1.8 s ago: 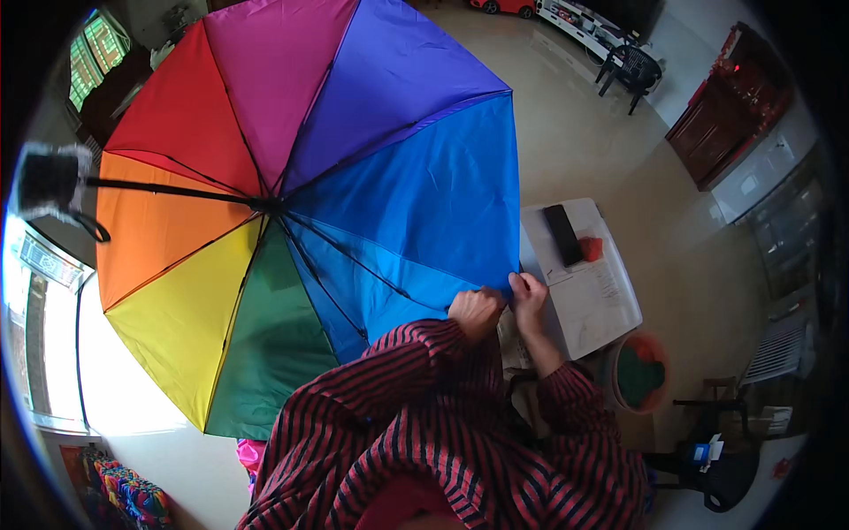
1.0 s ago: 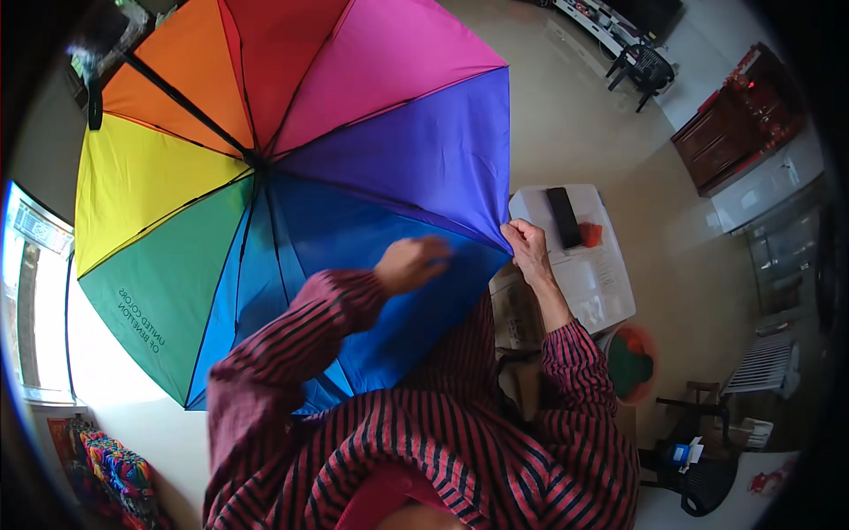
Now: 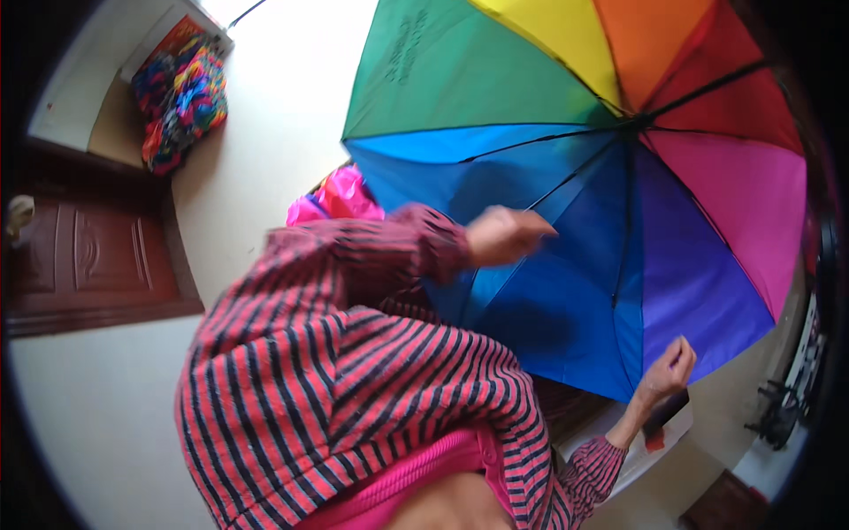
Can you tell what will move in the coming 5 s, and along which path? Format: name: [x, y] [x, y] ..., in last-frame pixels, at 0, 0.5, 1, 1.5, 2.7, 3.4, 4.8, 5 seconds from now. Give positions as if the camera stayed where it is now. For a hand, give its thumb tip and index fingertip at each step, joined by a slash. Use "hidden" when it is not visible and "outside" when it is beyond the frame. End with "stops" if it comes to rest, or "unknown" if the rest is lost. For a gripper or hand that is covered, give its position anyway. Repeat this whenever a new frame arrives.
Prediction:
rainbow umbrella: [631, 126] [636, 128] [639, 126] [566, 93] [555, 90] stops
left hand: [535, 241]/[551, 234] [365, 137]/[368, 140] [373, 143]/[369, 142] [371, 144]/[375, 118] [349, 25]/[340, 15] [317, 97]/[311, 93] [334, 61]/[341, 58] [330, 62]/[337, 58]
right hand: [682, 341]/[684, 337] [414, 156]/[420, 151] [409, 156]/[413, 155] [538, 115]/[579, 98] [548, 32]/[584, 33] [619, 30]/[621, 40] [378, 54]/[383, 50] [370, 60]/[378, 53]

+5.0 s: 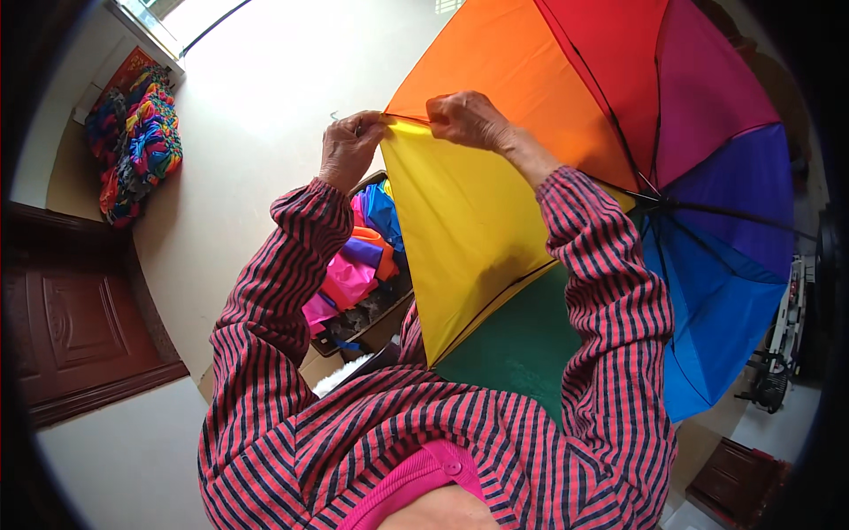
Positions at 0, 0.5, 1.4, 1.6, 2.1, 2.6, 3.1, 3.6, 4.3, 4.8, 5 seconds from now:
rainbow umbrella: [655, 203] [654, 205] [625, 198] [622, 189] [619, 184] [622, 181] [625, 189] [619, 181] [615, 171] stops
left hand: [380, 126]/[387, 120] [378, 136]/[382, 129] [497, 263]/[493, 254] [502, 264]/[499, 260] [502, 272]/[497, 266] [509, 275]/[504, 269] [501, 285]/[501, 275] [505, 281]/[503, 273] [495, 272]/[488, 264] [498, 275]/[490, 272] [497, 276]/[489, 273]
right hand: [433, 127]/[439, 116] [421, 95]/[444, 103] [591, 320]/[601, 310] [613, 305]/[617, 302] [598, 310]/[600, 307] [593, 295]/[595, 295] [671, 308]/[677, 301] [689, 309]/[699, 296] [627, 421]/[626, 427] [621, 424]/[617, 426] [630, 425]/[625, 425]

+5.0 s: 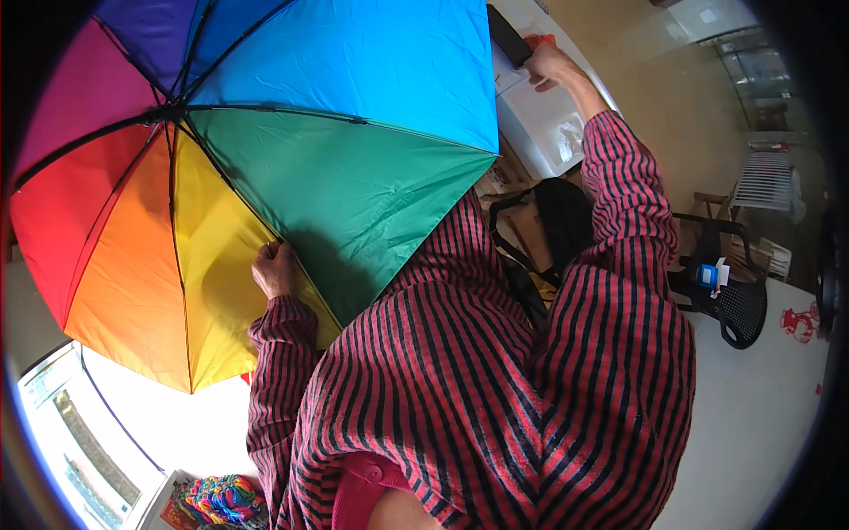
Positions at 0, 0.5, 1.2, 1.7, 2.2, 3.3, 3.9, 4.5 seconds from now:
rainbow umbrella: [172, 113] [260, 199] [259, 200] [256, 196] [253, 192] [250, 190] [253, 196] [260, 200]
needle with dark thread: hidden hidden [380, 141] [382, 143] [382, 143] [384, 142] [376, 114] [365, 79]
right hand: [529, 64]/[529, 71] [315, 172]/[314, 171] [302, 227]/[304, 228] [294, 226]/[293, 223] [296, 229]/[298, 227] [287, 227]/[290, 226] [273, 110]/[280, 113] [395, 6]/[385, 16]

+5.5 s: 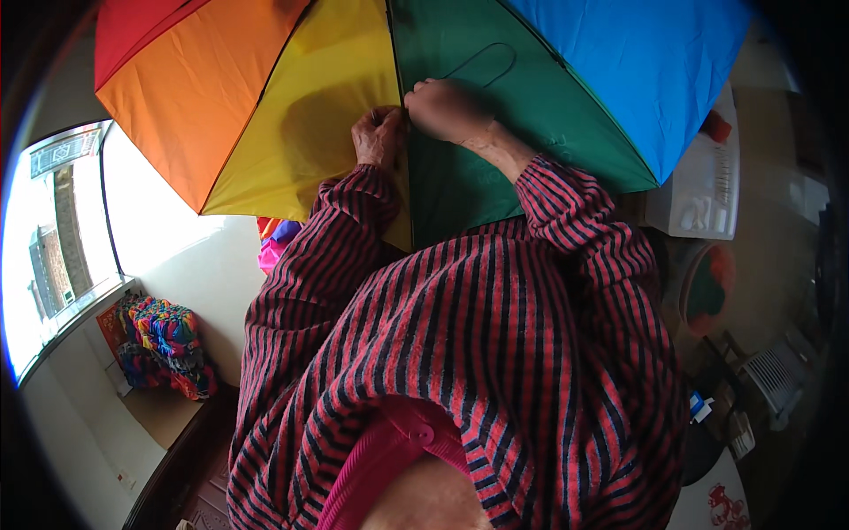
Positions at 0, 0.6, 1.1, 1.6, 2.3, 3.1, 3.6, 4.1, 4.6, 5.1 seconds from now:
rainbow umbrella: [397, 60] [392, 57] [392, 58] [392, 57] [392, 57] [392, 58] [395, 34] [396, 49] [405, 43] [403, 53]
needle with dark thread: [484, 50] [481, 46] [481, 46] [481, 48] [475, 47] [468, 45] [481, 51] [458, 49] [437, 48] [485, 15]
small black thread snips: hidden [394, 160] [392, 160] hidden hidden [372, 122] [374, 118] [384, 130] [395, 143] [392, 142]
right hand: [413, 108]/[417, 104] [413, 106]/[416, 98] [415, 104]/[415, 98] [417, 101]/[416, 102] outside/[596, 1] [409, 100]/[410, 103] [384, 76]/[388, 83] outside [409, 90]/[409, 94] outside

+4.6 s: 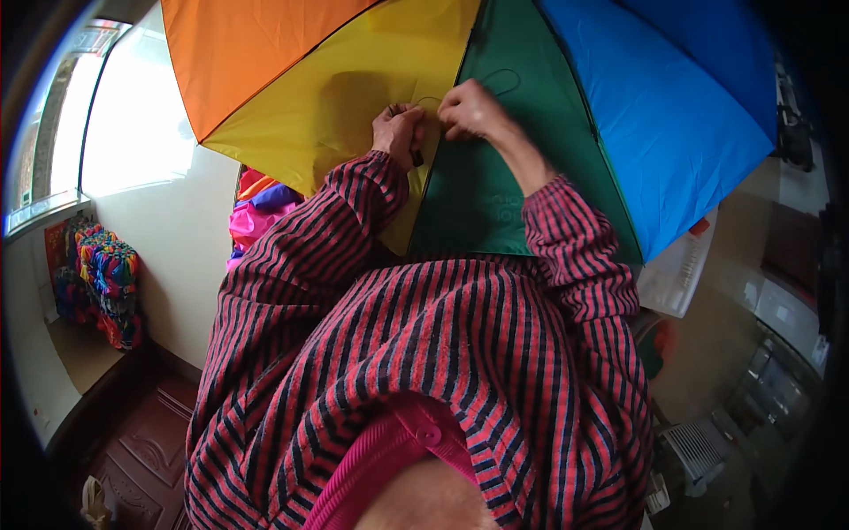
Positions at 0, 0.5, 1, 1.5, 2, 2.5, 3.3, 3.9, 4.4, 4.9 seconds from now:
rainbow umbrella: [462, 60] [459, 75] [466, 74] [468, 67] [468, 63] [465, 69] [473, 74] [471, 66] [470, 71] [476, 93]
needle with dark thread: [488, 76] [544, 65] [639, 39] [502, 75] [499, 74] [421, 68] [474, 64] [496, 64] [417, 50] [427, 61]
small black thread snips: [413, 148] [410, 146] [408, 144] [406, 142] [409, 139] [403, 117] [408, 132] [412, 144] hidden hidden
left hand: [419, 108]/[420, 113] [427, 133]/[433, 121] [426, 137]/[442, 115] [420, 100]/[421, 108] [418, 97]/[421, 101] [426, 122]/[418, 124] [437, 112]/[433, 110] [421, 103]/[422, 107] [430, 116]/[425, 117] [441, 119]/[435, 118]
right hand: [446, 104]/[444, 107] [682, 34]/[686, 45] unknown

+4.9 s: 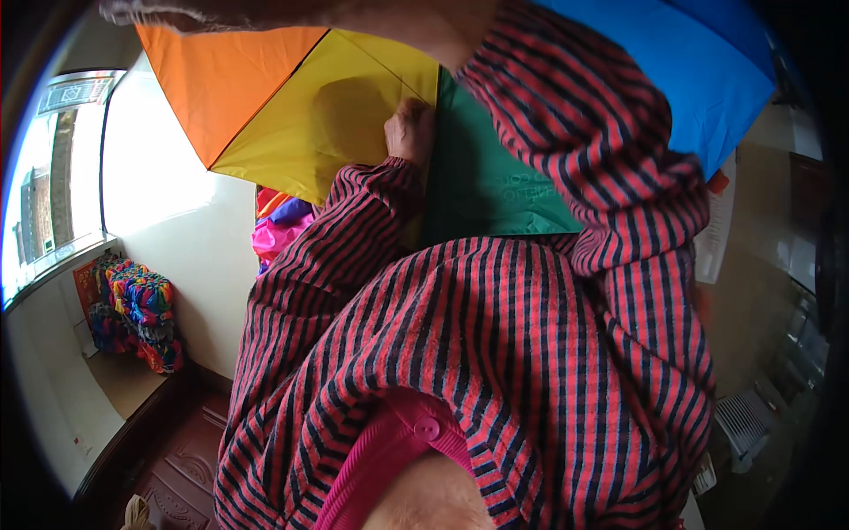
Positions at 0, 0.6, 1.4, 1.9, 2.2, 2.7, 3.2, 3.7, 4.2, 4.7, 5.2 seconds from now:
rainbow umbrella: [435, 79] [405, 105] [434, 80] [421, 75] [452, 3] [452, 3] outside outside outside outside outside
needle with dark thread: [378, 61] [273, 90] hidden hidden hidden [570, 74] [568, 83] [576, 94] [587, 83] [590, 84] [595, 83]
small black thread snips: hidden hidden hidden hidden [386, 108] [375, 97] [376, 99] [370, 63] hidden hidden hidden
left hand: [430, 111]/[425, 111] [434, 118]/[426, 120] [428, 121]/[421, 116] [427, 121]/[419, 120] [405, 100]/[407, 98] [386, 63]/[391, 60] [388, 64]/[393, 63] [394, 58]/[397, 67] [392, 56]/[398, 66] [398, 56]/[403, 62] [405, 55]/[405, 61]
right hand: outside [98, 128]/[90, 126] [97, 36]/[92, 47] unknown

